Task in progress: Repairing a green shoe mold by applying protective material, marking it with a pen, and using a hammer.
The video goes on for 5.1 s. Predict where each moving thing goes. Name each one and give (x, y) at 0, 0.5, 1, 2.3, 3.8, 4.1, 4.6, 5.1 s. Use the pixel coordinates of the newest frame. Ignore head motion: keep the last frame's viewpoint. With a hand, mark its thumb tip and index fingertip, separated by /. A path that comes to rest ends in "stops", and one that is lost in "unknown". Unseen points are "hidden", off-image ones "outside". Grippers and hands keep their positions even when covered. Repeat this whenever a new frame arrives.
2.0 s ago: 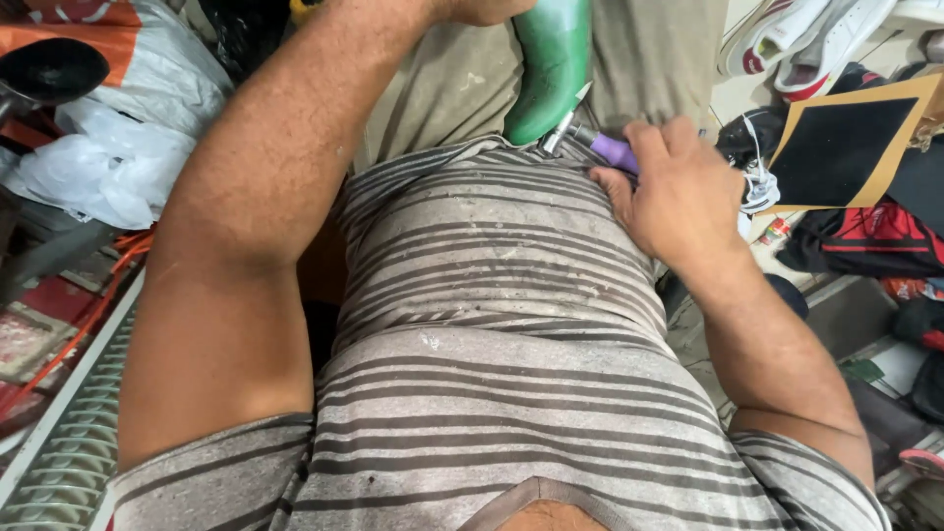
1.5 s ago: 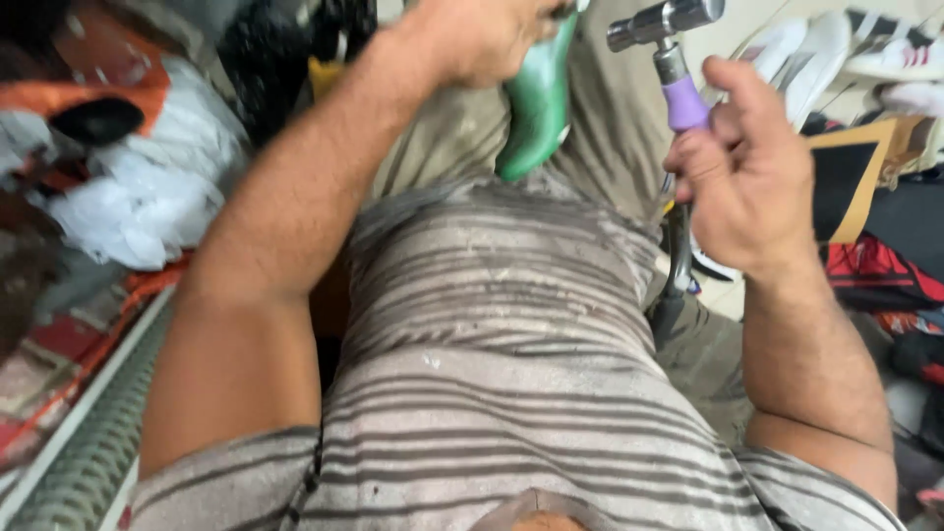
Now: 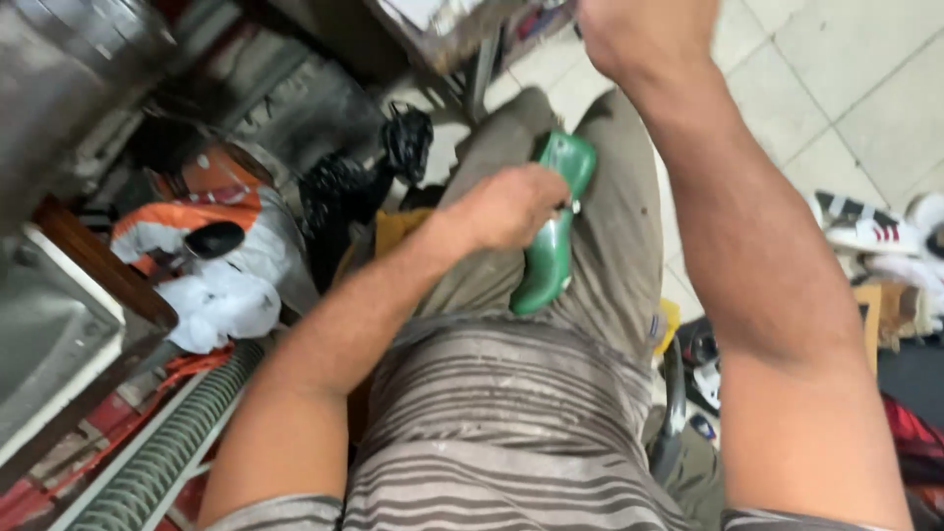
green shoe mold: (555, 221) (538, 214) (548, 203) (549, 213) (609, 212) (603, 222) (570, 175) (564, 178)
clear strap with gold buckle: hidden hidden hidden hidden (627, 160) (658, 183) (639, 176) (634, 177)
left hand: (554, 215)/(561, 206) (542, 221)/(540, 218) (553, 213)/(546, 204) (564, 188)/(560, 193) (603, 246)/(597, 194) (615, 261)/(618, 198) (582, 184)/(590, 177) (581, 198)/(590, 170)

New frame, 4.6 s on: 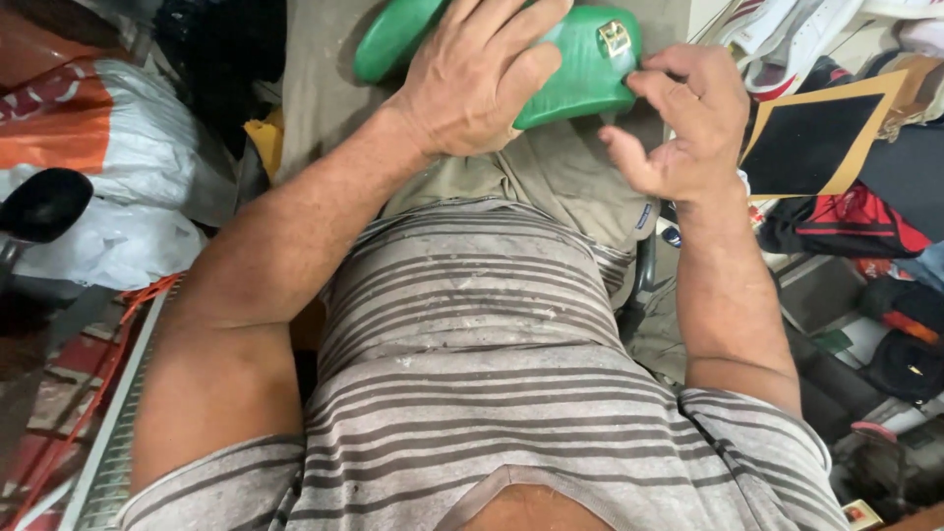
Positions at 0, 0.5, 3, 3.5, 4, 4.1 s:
green shoe mold: (509, 56) (503, 54) (528, 39) (528, 52) (524, 70) (515, 66)
clear strap with gold buckle: (615, 40) (609, 37) hidden outside (642, 32) (644, 30)
left hand: (528, 65)/(539, 59) (532, 75)/(537, 50) (547, 82)/(544, 44) (541, 94)/(550, 53) (536, 133)/(537, 72) (529, 110)/(532, 62)
right hand: (609, 122)/(633, 80) (627, 77)/(627, 70) unknown

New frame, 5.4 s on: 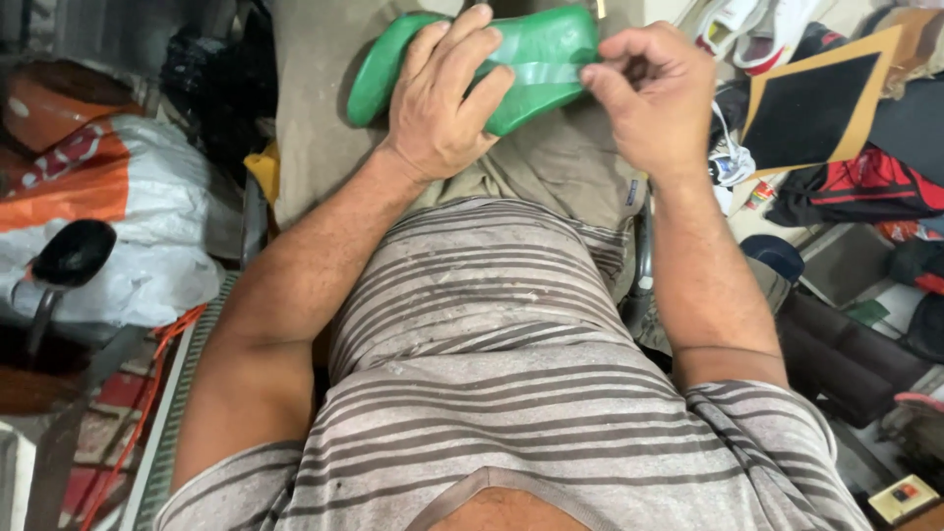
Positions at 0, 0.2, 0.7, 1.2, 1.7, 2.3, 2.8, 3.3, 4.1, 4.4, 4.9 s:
green shoe mold: (481, 65) (478, 67) (467, 71) (461, 71) (460, 74) (462, 75) (462, 78) (466, 79) (481, 73) stops
clear plastic strip: (540, 74) (543, 63) (507, 61) (506, 74) (503, 76) (510, 78) (507, 77) (525, 83) (550, 80) stops
left hand: (506, 83)/(504, 76) (509, 85)/(501, 70) (483, 82)/(492, 73) (480, 90)/(474, 73) (484, 85)/(475, 79) (475, 89)/(479, 83) (474, 82)/(479, 85) (478, 90)/(487, 83) (494, 87)/(500, 86) stops
right hand: (583, 66)/(601, 55) (592, 59)/(604, 50) (530, 61)/(532, 55) (521, 73)/(528, 63) (525, 72)/(530, 65) (527, 73)/(533, 64) (526, 73)/(534, 66) (557, 71)/(568, 49) (586, 69)/(607, 56) stops

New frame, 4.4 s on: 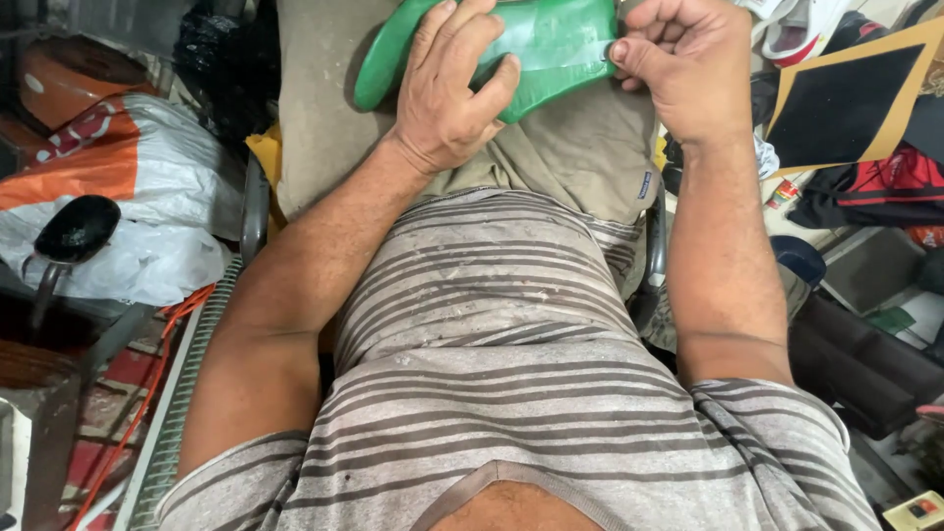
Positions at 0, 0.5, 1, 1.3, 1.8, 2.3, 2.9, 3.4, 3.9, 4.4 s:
clear strap with gold buckle: hidden hidden outside outside (630, 14) (608, 32) (582, 53) (573, 52) (570, 54) (565, 53)
clear plastic strip: (563, 58) (565, 59) (564, 53) (561, 53) (558, 55) (560, 59) (542, 62) (537, 61) stops
right hand: (606, 40)/(628, 30) (607, 40)/(630, 29) (611, 39)/(637, 17) (615, 28)/(631, 5) (630, 25)/(628, 14) (612, 44)/(637, 0) (602, 46)/(618, 22) (602, 59)/outside (607, 67)/outside (576, 64)/(579, 43)

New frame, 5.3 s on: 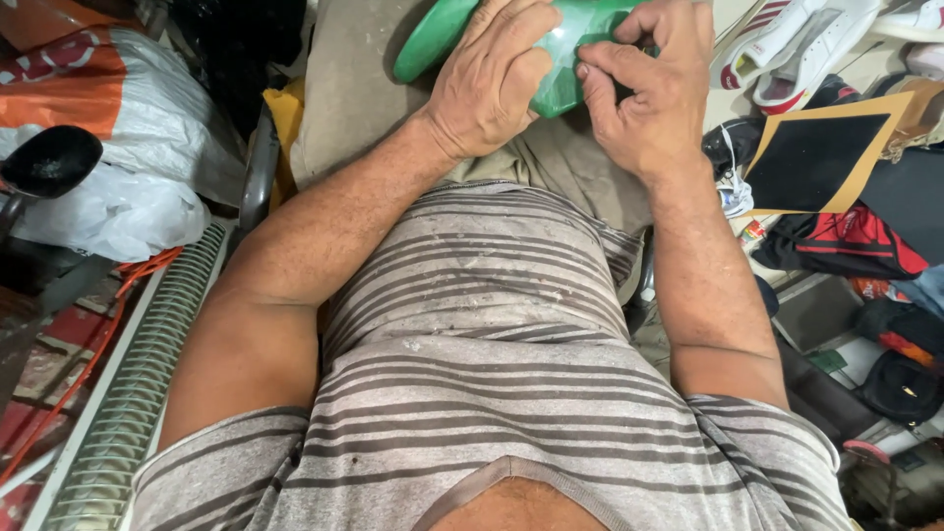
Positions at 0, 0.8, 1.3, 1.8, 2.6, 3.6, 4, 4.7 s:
green shoe mold: (525, 41) (524, 43) (535, 13) (531, 11) (531, 58) (524, 62) stops
left hand: (513, 58)/(536, 66) (525, 66)/(541, 61) (559, 50)/(509, 34) (553, 14)/outside (538, 72)/(546, 66) (537, 71)/(540, 78) (530, 66)/(527, 83) (532, 87)/(545, 68)
right hand: (588, 50)/(580, 52) (588, 51)/(580, 53) (615, 47)/(648, 38) (616, 24)/(648, 21) (590, 63)/(588, 60) (593, 80)/(601, 64) (597, 71)/(601, 67) (591, 68)/(593, 63)

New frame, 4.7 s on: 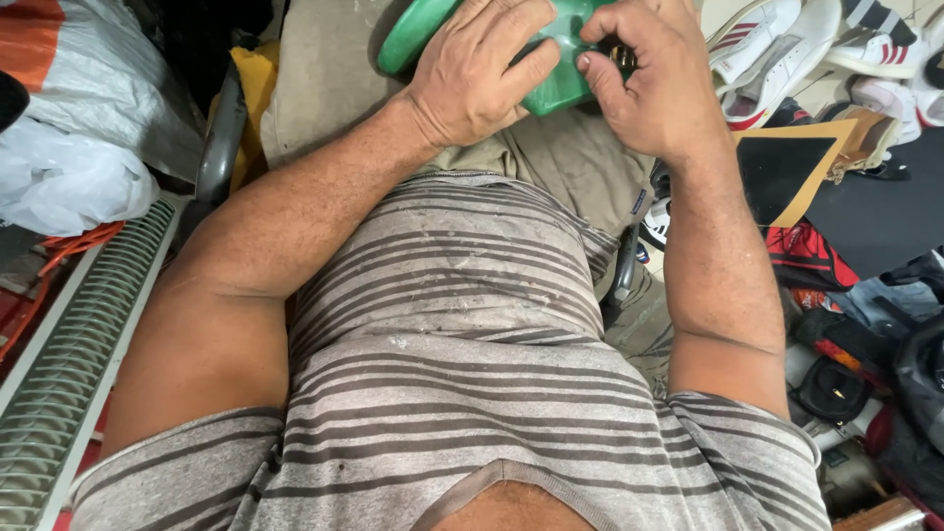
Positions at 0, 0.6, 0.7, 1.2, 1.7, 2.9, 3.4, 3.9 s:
green shoe mold: (516, 38) (519, 41) (522, 39) (521, 41) (519, 37) (532, 60) (528, 42) (516, 37)
clear strap with gold buckle: (621, 56) (614, 62) (616, 61) (617, 61) (626, 45) hidden hidden outside
left hand: (522, 70)/(540, 48) (533, 53)/(543, 44) (533, 52)/(542, 47) (537, 56)/(551, 47) (534, 46)/(548, 43) (564, 100)/(563, 53) (537, 102)/(550, 42) (542, 40)/(542, 46)
right hand: (585, 53)/(589, 48) (586, 52)/(582, 49) (587, 53)/(582, 51) (589, 50)/(584, 48) (604, 52)/(616, 38) outside unknown

